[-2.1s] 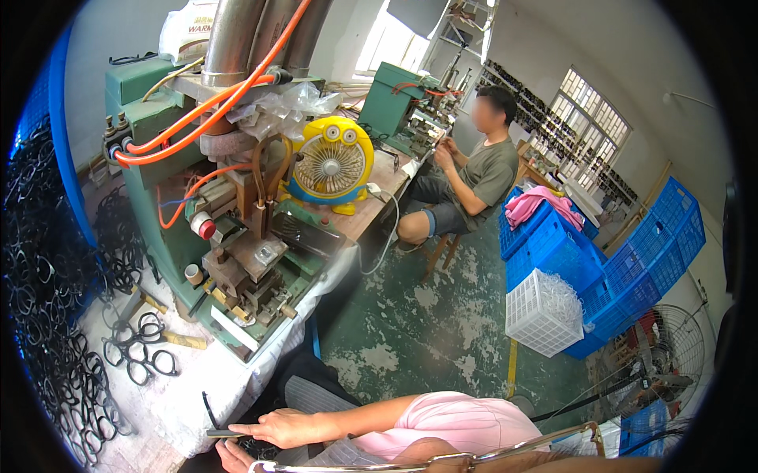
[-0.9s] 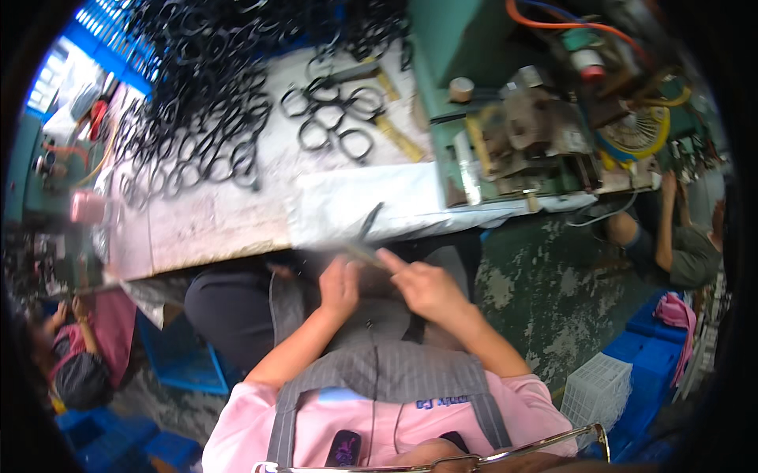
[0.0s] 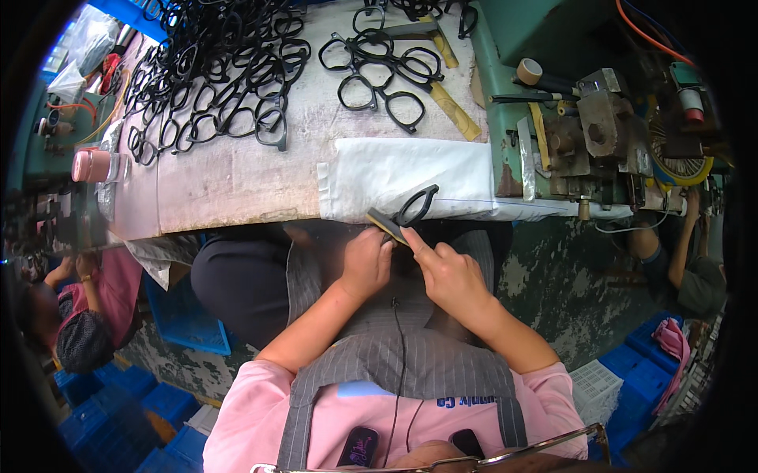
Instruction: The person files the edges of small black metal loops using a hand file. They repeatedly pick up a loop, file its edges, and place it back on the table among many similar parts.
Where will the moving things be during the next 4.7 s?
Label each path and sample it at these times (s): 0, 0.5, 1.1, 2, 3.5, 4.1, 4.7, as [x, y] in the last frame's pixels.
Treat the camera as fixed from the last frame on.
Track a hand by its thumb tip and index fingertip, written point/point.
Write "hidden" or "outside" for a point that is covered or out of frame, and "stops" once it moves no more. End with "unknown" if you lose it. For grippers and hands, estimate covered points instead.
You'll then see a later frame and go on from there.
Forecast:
black eyeglass frame: [400, 220] [398, 221] [398, 220] [397, 221] [386, 208] [379, 204] [380, 204]
flat metal hand file: [398, 233] [407, 245] [399, 230] [410, 248] [401, 248] [396, 236] [395, 236]
left hand: [392, 243]/[391, 238] [391, 241]/[391, 241] [390, 239]/[390, 242] [389, 239]/[388, 240] [372, 239]/[376, 233] [374, 234]/[373, 219] [378, 232]/[377, 224]
right hand: [427, 269]/[411, 234] [426, 269]/[411, 237] [428, 267]/[416, 234] [431, 270]/[417, 239] [418, 275]/[406, 244] [409, 262]/[403, 225] [408, 261]/[403, 225]

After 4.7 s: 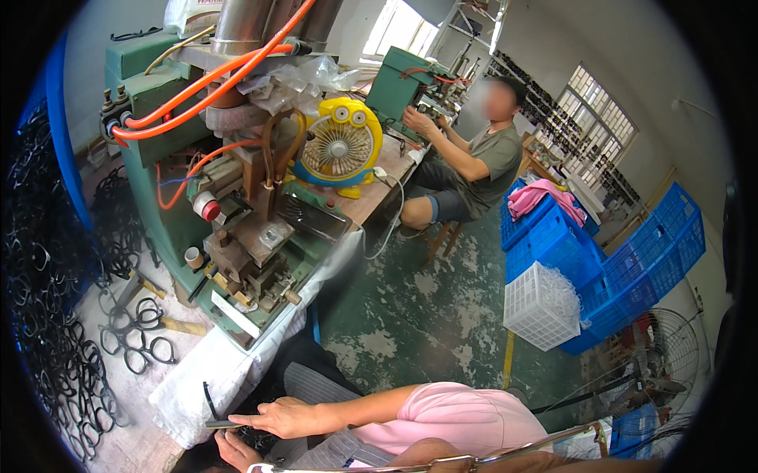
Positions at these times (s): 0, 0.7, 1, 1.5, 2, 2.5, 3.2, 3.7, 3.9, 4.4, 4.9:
flat metal hand file: [235, 423] [235, 422] [235, 421] [235, 422] [235, 421] [235, 421] [238, 420] [469, 259] [364, 289] [255, 391] [254, 391]
right hand: [260, 430]/[229, 414] [260, 428]/[229, 413] [260, 428]/[228, 412] [259, 428]/[228, 412] [258, 429]/[228, 413] [259, 429]/[228, 412] [261, 423]/[231, 409] [445, 275]/[466, 241] [360, 319]/[367, 284] [273, 399]/[252, 381] [272, 402]/[252, 382]

